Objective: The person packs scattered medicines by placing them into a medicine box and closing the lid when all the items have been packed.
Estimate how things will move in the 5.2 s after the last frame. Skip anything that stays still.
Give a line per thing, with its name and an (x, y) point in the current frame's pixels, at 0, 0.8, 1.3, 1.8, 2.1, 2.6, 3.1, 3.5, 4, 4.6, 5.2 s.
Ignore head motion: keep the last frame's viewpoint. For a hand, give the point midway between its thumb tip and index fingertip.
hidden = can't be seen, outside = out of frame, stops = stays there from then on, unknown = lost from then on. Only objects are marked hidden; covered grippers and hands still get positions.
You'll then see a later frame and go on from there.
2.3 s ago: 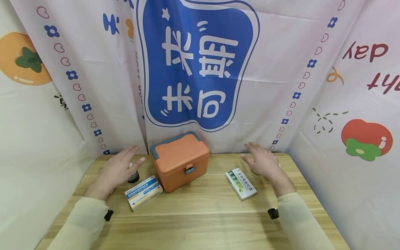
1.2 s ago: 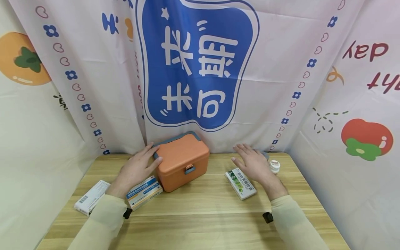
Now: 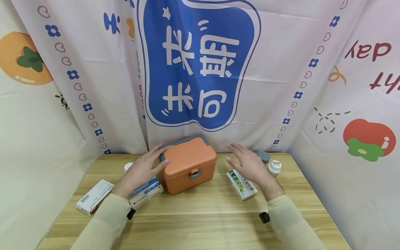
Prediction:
orange medicine box with hinged lid: (188, 165) (195, 169) (199, 172) (201, 172) stops
left hand: (163, 154) (170, 156) (174, 158) (177, 158) (177, 157) (176, 158) (173, 161) stops
right hand: (221, 152) (216, 153) (212, 155) (211, 156) (211, 156) (213, 158) (218, 160) (222, 160) stops

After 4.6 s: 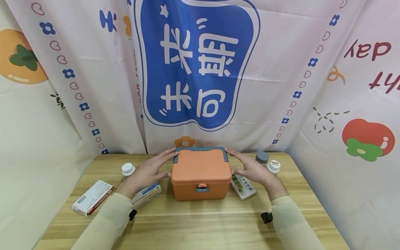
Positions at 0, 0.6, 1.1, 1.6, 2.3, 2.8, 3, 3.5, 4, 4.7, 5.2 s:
left hand: (170, 163) (169, 163) (169, 163) (169, 161) (169, 156) (169, 154) (169, 153) (170, 151) stops

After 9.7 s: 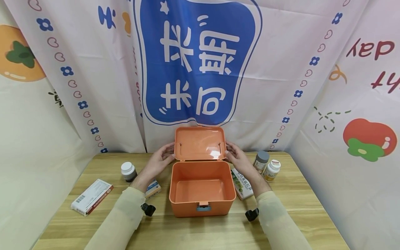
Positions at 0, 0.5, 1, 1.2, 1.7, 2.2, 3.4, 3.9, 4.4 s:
right hand: (219, 146) (220, 147) (219, 148) (219, 149) (219, 150) (219, 151) (220, 155) (221, 158) (221, 159)

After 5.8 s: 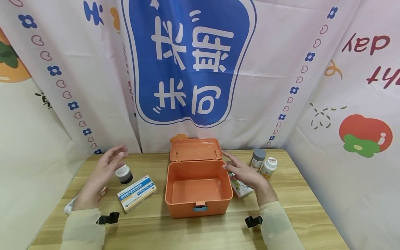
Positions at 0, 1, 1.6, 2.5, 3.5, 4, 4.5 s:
dark pill bottle with white cap: (124, 174) (124, 174) (124, 173) (129, 165) (142, 159) (152, 160) (162, 161)
left hand: (119, 149) (113, 157) (121, 165) (123, 158) (135, 153) (145, 153) (155, 154)

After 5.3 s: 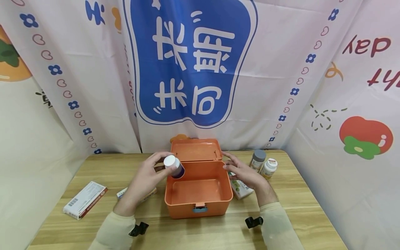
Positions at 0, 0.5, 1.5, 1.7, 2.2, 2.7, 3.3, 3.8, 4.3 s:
dark pill bottle with white cap: (174, 167) (178, 170) (179, 174) (179, 175) (180, 177) (180, 180) (180, 181) (180, 183) (180, 184)
left hand: (170, 161) (175, 165) (178, 173) (178, 174) (179, 177) (178, 179) (176, 180) (174, 178) (175, 177)

